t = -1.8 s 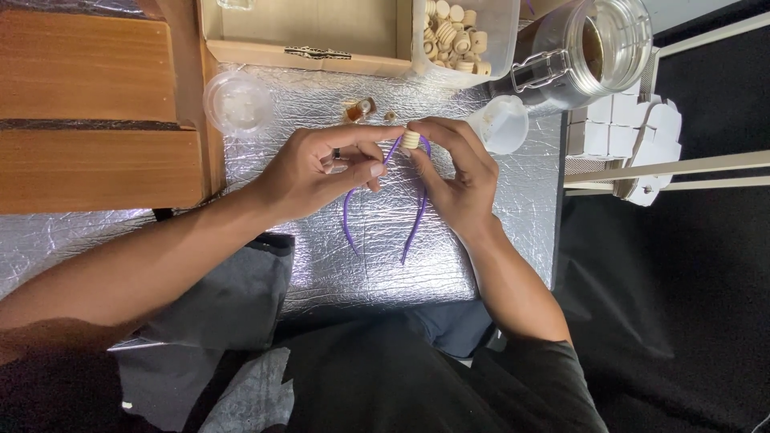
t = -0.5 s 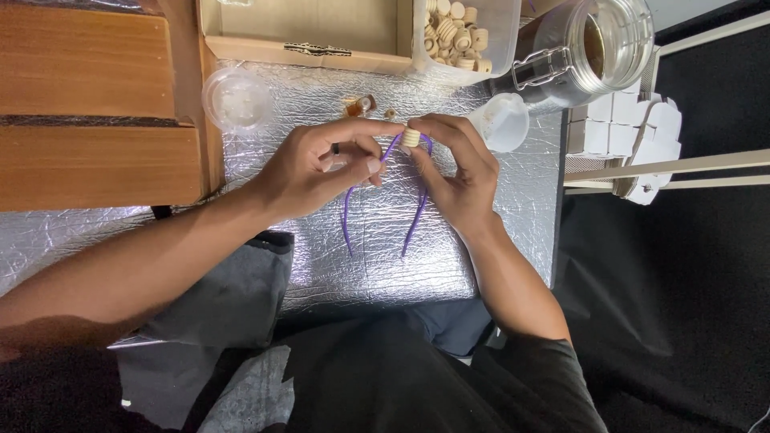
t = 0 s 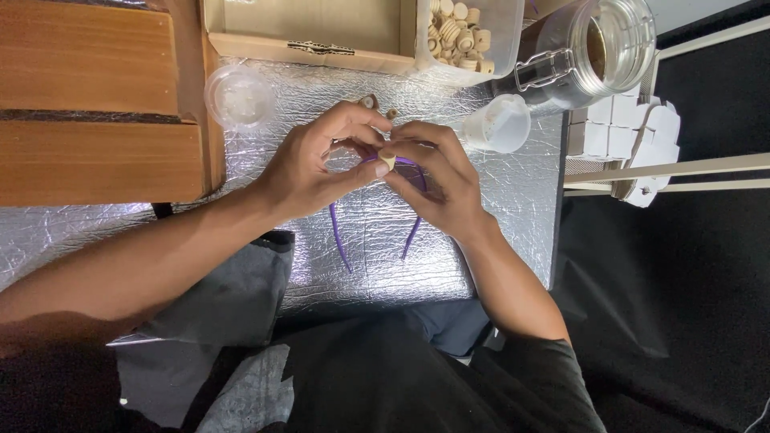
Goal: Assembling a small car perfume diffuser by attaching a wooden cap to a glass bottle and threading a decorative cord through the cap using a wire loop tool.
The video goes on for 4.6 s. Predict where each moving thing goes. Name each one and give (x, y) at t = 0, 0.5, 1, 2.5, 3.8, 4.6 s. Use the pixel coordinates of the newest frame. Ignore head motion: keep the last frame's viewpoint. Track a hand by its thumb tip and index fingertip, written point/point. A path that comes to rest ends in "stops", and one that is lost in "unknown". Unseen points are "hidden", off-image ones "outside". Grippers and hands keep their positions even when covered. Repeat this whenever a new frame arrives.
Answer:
ribbed wooden cap: (386, 159) (398, 194) (386, 163) (358, 109) (367, 127) (396, 151)
purple cord: (403, 161) (412, 193) (400, 183) (387, 161) (399, 161) (394, 197)
left hand: (381, 169)/(388, 124) (393, 196)/(410, 190) (385, 169)/(396, 152) (355, 116)/(362, 93) (365, 133)/(379, 110) (376, 152)/(387, 145)
right hand: (381, 171)/(384, 144) (440, 142)/(389, 132) (403, 158)/(381, 207) (412, 241)/(395, 250) (412, 233)/(372, 205) (396, 157)/(399, 136)

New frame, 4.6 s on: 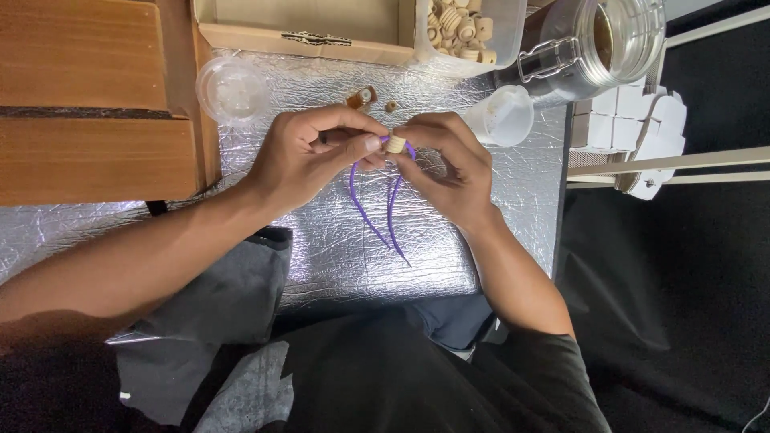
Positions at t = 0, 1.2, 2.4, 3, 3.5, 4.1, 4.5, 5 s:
ribbed wooden cap: (395, 144) (398, 140) (395, 181) (377, 135) (364, 105) (365, 110) (390, 160) (390, 147)
purple cord: (392, 192) (396, 192) (410, 193) (393, 158) (390, 155) (400, 158) (412, 184) (402, 190)
left hand: (374, 146)/(385, 138) (370, 149)/(390, 134) (388, 177)/(408, 166) (368, 138)/(368, 125) (357, 110)/(357, 91) (356, 114)/(361, 96) (383, 168)/(391, 146) (376, 157)/(383, 155)
right hand: (394, 151)/(398, 129) (397, 144)/(400, 124) (437, 136)/(378, 131) (396, 165)/(386, 196) (413, 235)/(401, 246) (417, 242)/(385, 234) (415, 225)/(387, 216) (415, 221)/(403, 209)

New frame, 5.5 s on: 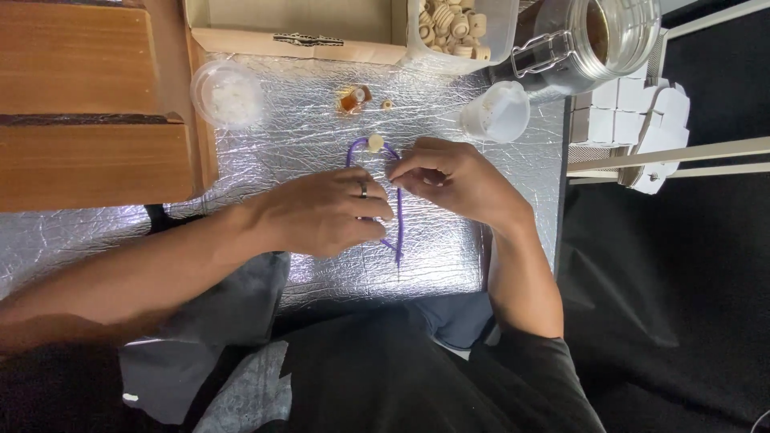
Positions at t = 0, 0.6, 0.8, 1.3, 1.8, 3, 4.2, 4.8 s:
purple cord: (398, 192) (398, 160) (405, 155) (363, 127) (389, 153) (380, 176) stops
left hand: (380, 235)/(363, 234) (375, 237)/(365, 241) (373, 229)/(361, 234) (380, 226)/(376, 226) (372, 151)/(379, 150) (373, 171)/(378, 169) (373, 179)/(373, 178) (372, 175)/(373, 180)
right hand: (402, 186)/(386, 178) (401, 200)/(387, 197) (411, 190)/(392, 186) (391, 215)/(385, 212) (406, 171)/(406, 161) (394, 164)/(384, 149) (390, 169)/(378, 162) (388, 170)/(378, 161)

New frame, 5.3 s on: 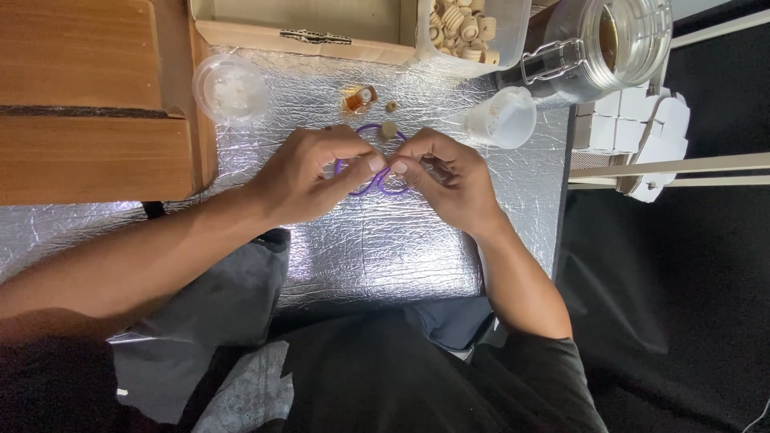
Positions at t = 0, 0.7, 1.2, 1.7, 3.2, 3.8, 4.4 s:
purple cord: (381, 176) (382, 169) (383, 166) (383, 166) (374, 147) stops
small wooden bead: (391, 106) (391, 106) (391, 106) (391, 106) hidden (419, 136) (413, 139)
left hand: (371, 166)/(376, 180) (376, 174)/(376, 181) (371, 171)/(370, 179) (370, 170)/(367, 184) (363, 154)/(364, 168) stops
right hand: (390, 162)/(387, 162) (391, 166)/(392, 154) (391, 163)/(385, 153) (390, 167)/(384, 152) (410, 120)/(395, 110) (427, 136)/(419, 126) (413, 143)/(413, 128)

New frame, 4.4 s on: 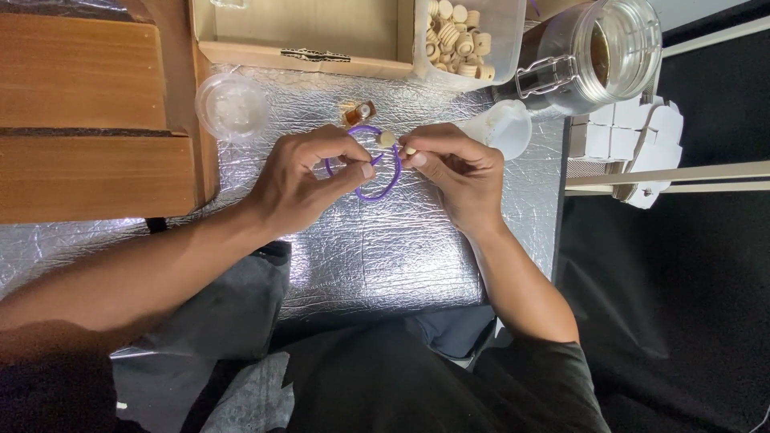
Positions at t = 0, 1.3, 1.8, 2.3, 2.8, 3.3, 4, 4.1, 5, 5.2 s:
ribbed wooden cap: (386, 140) (386, 140) (386, 140) (386, 140) (386, 140) (386, 140) (386, 140) (386, 140) (391, 125) (392, 125)
purple cord: (374, 161) (372, 196) (373, 198) (379, 202) (387, 175) (394, 172) (403, 171) (400, 168) (375, 175) (379, 180)
small wooden bead: (410, 152) (381, 168) (382, 174) hidden hidden hidden hidden hidden (374, 167) (379, 170)
left hand: (362, 170)/(364, 183) (363, 174)/(363, 188) (367, 179)/(369, 186) (377, 182)/(381, 168) (375, 183)/(382, 172) (373, 182)/(381, 173) (374, 183)/(380, 175) (375, 175)/(375, 173) (381, 190)/(389, 202) (382, 193)/(391, 206)
right hand: (411, 155)/(410, 141) (386, 177)/(392, 156) (394, 167)/(389, 161) (391, 168)/(388, 168) (400, 164)/(397, 165) (418, 153)/(413, 157) (450, 146)/(446, 151) (449, 146)/(446, 151) (408, 178)/(402, 197) (402, 167)/(394, 191)

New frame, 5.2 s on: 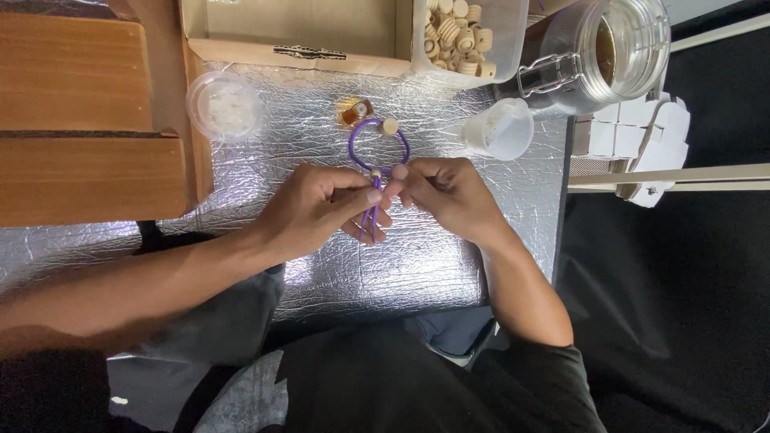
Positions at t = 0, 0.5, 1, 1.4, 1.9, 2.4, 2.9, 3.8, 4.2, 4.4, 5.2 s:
ribbed wooden cap: (390, 126) (390, 122) (394, 120) (410, 117) (391, 126) (389, 129) (415, 118) (374, 167) (371, 159) (371, 158) (407, 132)
purple cord: (377, 183) (381, 180) (389, 178) (396, 177) (382, 182) (381, 180) (388, 179) (368, 204) (369, 202) (367, 202) (383, 182)
small wooden bead: (375, 173) (381, 176) (391, 160) (404, 147) (384, 159) (385, 157) (403, 142) (371, 184) (373, 181) (372, 181) (390, 155)
left hand: (379, 196)/(388, 209) (381, 203)/(390, 215) (385, 208)/(390, 218) (385, 213)/(389, 224) (384, 195)/(386, 205) (383, 198)/(389, 212) (383, 201)/(389, 215) (365, 171)/(371, 162) (365, 169)/(370, 145) (360, 168)/(372, 144) (372, 183)/(378, 185)
right hand: (400, 169)/(392, 193) (391, 177)/(382, 184) (400, 159)/(391, 168) (410, 143)/(402, 158) (394, 164)/(386, 168) (393, 160)/(384, 163) (410, 146)/(402, 147) (376, 187)/(372, 177) (376, 186)/(372, 179) (373, 188)/(370, 179) (394, 161)/(390, 159)

